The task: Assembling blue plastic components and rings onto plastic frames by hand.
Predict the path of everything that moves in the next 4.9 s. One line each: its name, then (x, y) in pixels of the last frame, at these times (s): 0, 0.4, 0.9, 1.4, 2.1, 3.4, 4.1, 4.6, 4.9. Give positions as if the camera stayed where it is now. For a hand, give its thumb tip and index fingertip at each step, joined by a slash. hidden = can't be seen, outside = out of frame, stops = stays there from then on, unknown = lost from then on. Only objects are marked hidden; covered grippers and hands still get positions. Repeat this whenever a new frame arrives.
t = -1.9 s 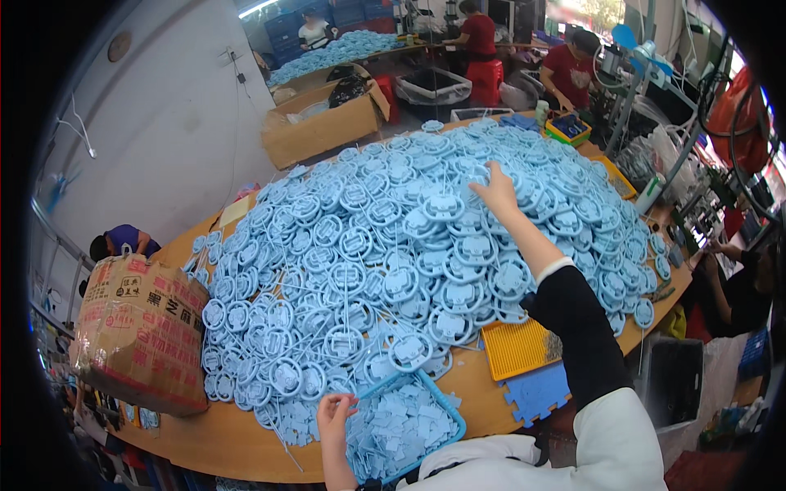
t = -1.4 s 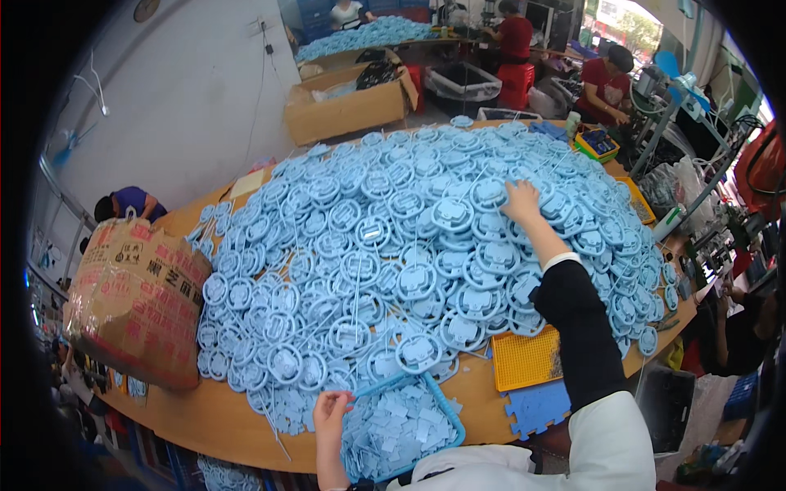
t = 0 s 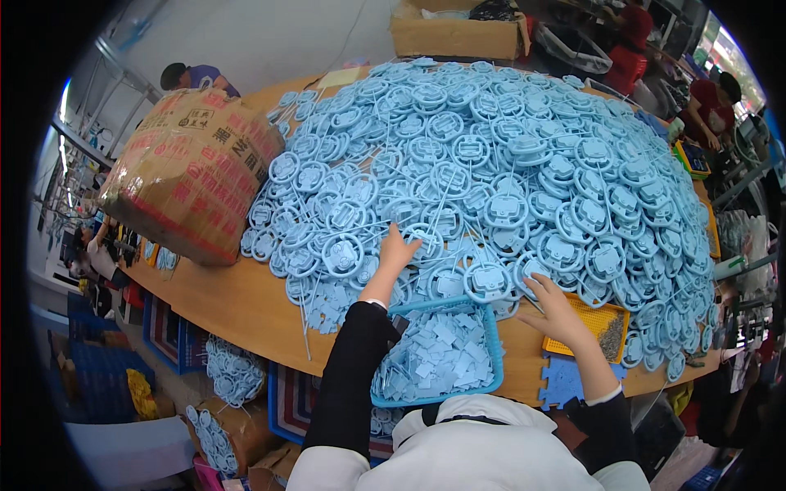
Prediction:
blue plastic ring frame: (421, 242) (410, 247) (375, 291) (404, 271) (433, 289) (432, 297) (492, 287) (628, 184) (620, 182)
small flat blue plastic cover: hidden hidden hidden hidden (481, 297) (438, 299) (485, 286) hidden hidden
left hand: (419, 243)/(394, 226) (409, 248)/(394, 235) (367, 293)/(363, 288) (393, 275)/(391, 255) (432, 306)/(417, 276) (440, 318)/(405, 283) (460, 317)/(449, 281) (419, 314)/(415, 299) (411, 317)/(410, 305)
right hand: (521, 320)/(527, 281) (545, 325)/(551, 295) (463, 336)/(461, 328) (477, 319)/(472, 312) (488, 303)/(488, 284) (464, 300)/(468, 289) (493, 295)/(501, 280) (624, 181)/(650, 181) (618, 178)/(647, 173)

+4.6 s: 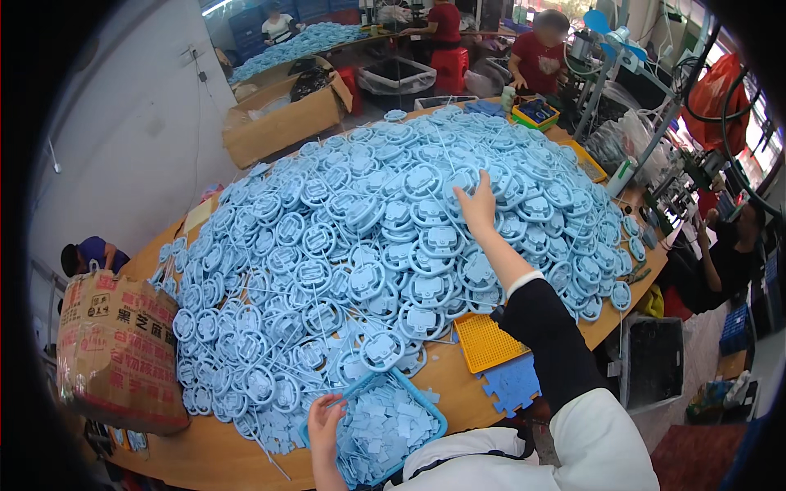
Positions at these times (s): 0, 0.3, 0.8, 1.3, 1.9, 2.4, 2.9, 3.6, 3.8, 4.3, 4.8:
blue plastic ring frame: (259, 383) (259, 383) (259, 383) (262, 380) (276, 405) (349, 417) (326, 439) (341, 417) (362, 388) (342, 387) (350, 387)
small flat blue plastic cover: hidden hidden hidden hidden hidden hidden hidden (352, 374) (351, 377) (347, 385) (365, 385)
left hand: (338, 407)/(330, 396) (334, 412)/(329, 403) (327, 411)/(323, 406) (274, 380)/(248, 383) (289, 417)/(272, 413) (341, 436)/(309, 406) (322, 444)/(313, 429) (332, 424)/(315, 411) (346, 397)/(325, 379) (347, 397)/(319, 377) (388, 406)/(347, 383)
right hand: (456, 189)/(483, 171) (453, 188)/(478, 165) (397, 361)/(388, 348) (410, 351)/(404, 336) (396, 376)/(393, 368) (363, 409)/(348, 384) (388, 412)/(380, 399) (370, 390)/(362, 376) (383, 387)/(374, 378) (365, 388)/(359, 369) (378, 385)/(373, 363)

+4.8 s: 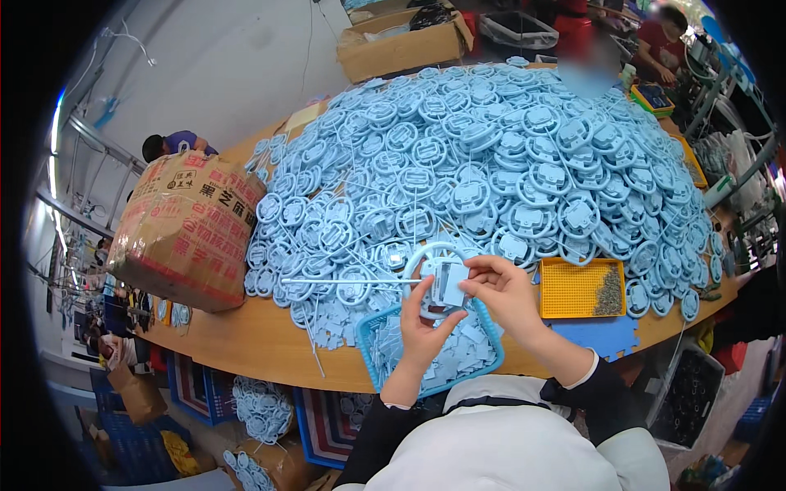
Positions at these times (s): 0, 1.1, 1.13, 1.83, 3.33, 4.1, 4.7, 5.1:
blue plastic ring frame: (438, 277) (439, 286) (442, 288) (580, 203) hidden hidden hidden hidden
blue plastic ring frame: hidden hidden hidden hidden hidden (376, 225) (410, 308) (397, 326)
small flat blue plastic cover: (451, 282) (435, 287) (437, 289) (575, 205) hidden hidden hidden hidden
left hand: (463, 314)/(431, 278) (443, 310)/(424, 287) (438, 311)/(419, 288) (418, 312)/(419, 304) (395, 304)/(394, 299) (380, 239)/(365, 230) (398, 314)/(392, 286) (385, 325)/(392, 316)
right hand: (464, 286)/(466, 263) (446, 302)/(456, 270) (440, 304)/(452, 273) (573, 208)/(585, 210) (471, 248)/(474, 239) (550, 286)/(553, 277) (416, 325)/(417, 310) (419, 338)/(413, 326)

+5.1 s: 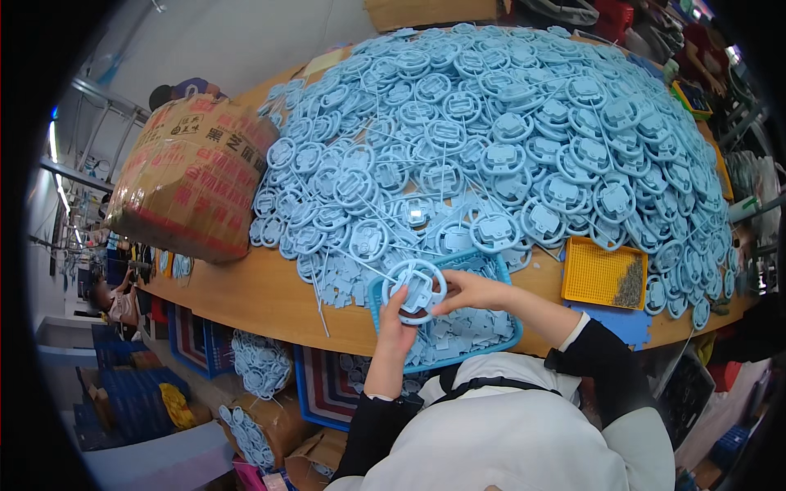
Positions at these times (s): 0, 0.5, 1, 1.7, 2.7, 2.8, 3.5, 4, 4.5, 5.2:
blue plastic ring frame: (414, 291) (393, 295) (417, 263) (422, 265) (471, 240) (500, 215) (512, 198) hidden hidden hidden
blue plastic ring frame: (368, 239) (368, 239) (368, 239) (368, 239) (368, 239) (368, 239) (368, 239) (369, 245) (392, 270) (410, 306)
small flat blue plastic cover: hidden hidden (424, 266) (427, 267) (471, 242) (500, 215) hidden hidden hidden hidden
left hand: (401, 288)/(408, 279) (370, 295)/(379, 282) (394, 276)/(395, 250) (411, 279)/(402, 254) (420, 282)/(423, 276) (411, 288)/(414, 284) (409, 272)/(403, 267) (368, 249)/(355, 248) (381, 296)/(374, 298) (399, 303)/(397, 289)
right hand: (437, 307)/(431, 292) (469, 309)/(463, 302) (442, 265)/(439, 264) (443, 268)/(449, 266) (478, 236)/(490, 228) (498, 212)/(512, 204) (501, 233)/(507, 210) (565, 246)/(570, 234) (490, 266)/(482, 255) (449, 295)/(450, 281)

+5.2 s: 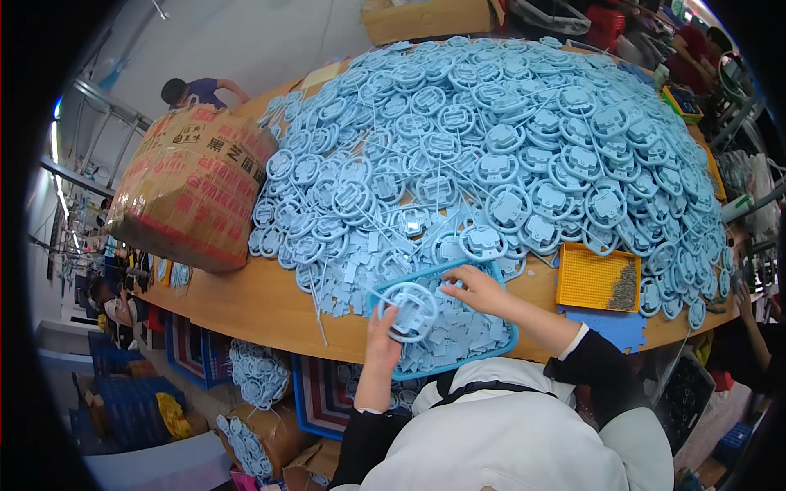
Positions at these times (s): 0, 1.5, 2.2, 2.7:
blue plastic ring frame: (407, 312) (440, 288) (450, 288) (487, 207)
small flat blue plastic cover: (445, 290) (444, 288) (446, 287) (481, 210)
left hand: (396, 309)/(394, 296) (451, 308)/(427, 274) (450, 303)/(430, 279) (412, 304)/(404, 295)
right hand: (445, 301)/(446, 288) (454, 280)/(455, 272) (452, 297)/(462, 274) (478, 213)/(491, 208)

